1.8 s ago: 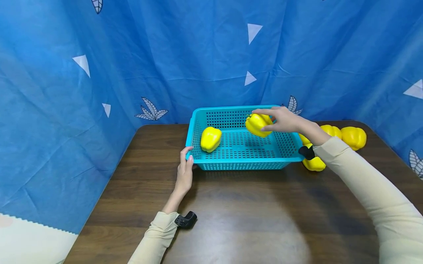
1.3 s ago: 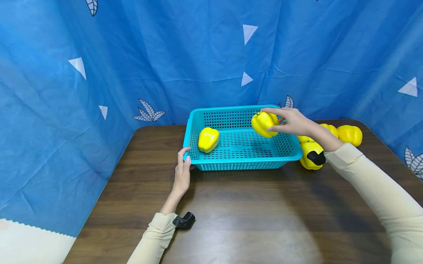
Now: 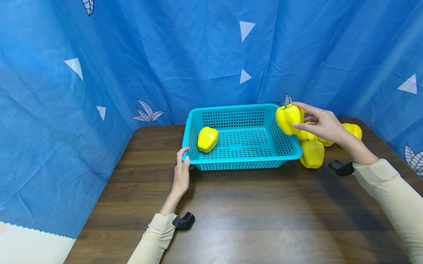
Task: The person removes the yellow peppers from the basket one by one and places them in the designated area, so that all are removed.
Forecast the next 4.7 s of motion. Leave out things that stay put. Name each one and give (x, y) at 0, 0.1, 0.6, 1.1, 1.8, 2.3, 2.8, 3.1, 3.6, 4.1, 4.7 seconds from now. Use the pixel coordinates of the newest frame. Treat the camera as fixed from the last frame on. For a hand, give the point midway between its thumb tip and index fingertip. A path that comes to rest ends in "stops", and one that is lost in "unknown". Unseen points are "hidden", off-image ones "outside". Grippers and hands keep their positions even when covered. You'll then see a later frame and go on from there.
yellow bell pepper: (290, 120) (292, 120) (307, 124) (322, 128) (334, 136) (342, 144) (342, 153) (340, 154) stops
right hand: (295, 114) (299, 115) (318, 117) (334, 121) (347, 130) (356, 138) (355, 147) (354, 149) (352, 151) (352, 151) (350, 148)

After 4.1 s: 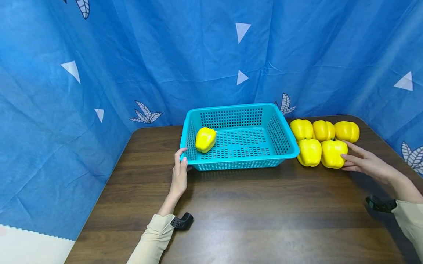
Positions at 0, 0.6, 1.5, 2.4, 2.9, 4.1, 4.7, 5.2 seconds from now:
right hand: (348, 149) (347, 146) (346, 146) (347, 146) (349, 142) (326, 123) (300, 114) (278, 107)

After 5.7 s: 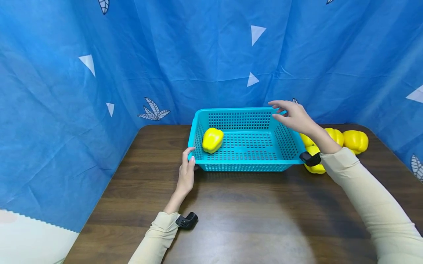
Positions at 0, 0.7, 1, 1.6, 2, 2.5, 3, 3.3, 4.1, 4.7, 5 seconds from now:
yellow bell pepper: (213, 140) (213, 140) (213, 140) (213, 140) (213, 140) (213, 140) (212, 141) (213, 140) (218, 140) (226, 135) (232, 131)
right hand: (273, 109) (251, 110) (243, 111) (229, 116) (219, 123) (209, 132) (206, 138) (207, 141) (214, 143) (224, 137) (231, 132)

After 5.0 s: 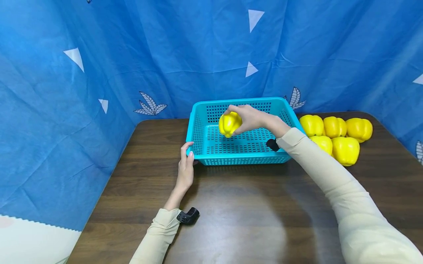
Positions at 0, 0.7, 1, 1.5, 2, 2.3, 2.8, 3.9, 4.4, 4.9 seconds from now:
yellow bell pepper: (230, 124) (245, 116) (253, 114) (269, 114) (280, 117) (287, 119) (301, 125) (342, 130) (359, 133) (374, 138)
right hand: (229, 126) (246, 117) (255, 116) (273, 116) (285, 120) (293, 123) (309, 129) (353, 136) (368, 138) (383, 141)

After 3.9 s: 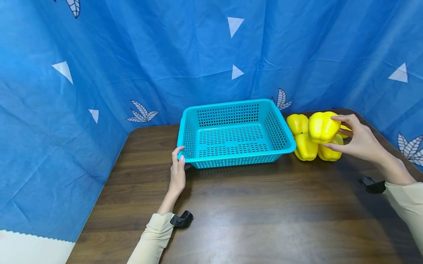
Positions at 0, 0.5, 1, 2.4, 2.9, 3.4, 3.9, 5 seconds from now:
yellow bell pepper: (324, 128) (339, 130) (355, 134) (359, 149) (360, 147) (360, 150) (357, 150) (355, 147)
right hand: (334, 133) (348, 134) (363, 136) (364, 152) (367, 151) (367, 147) (367, 145) (364, 143)

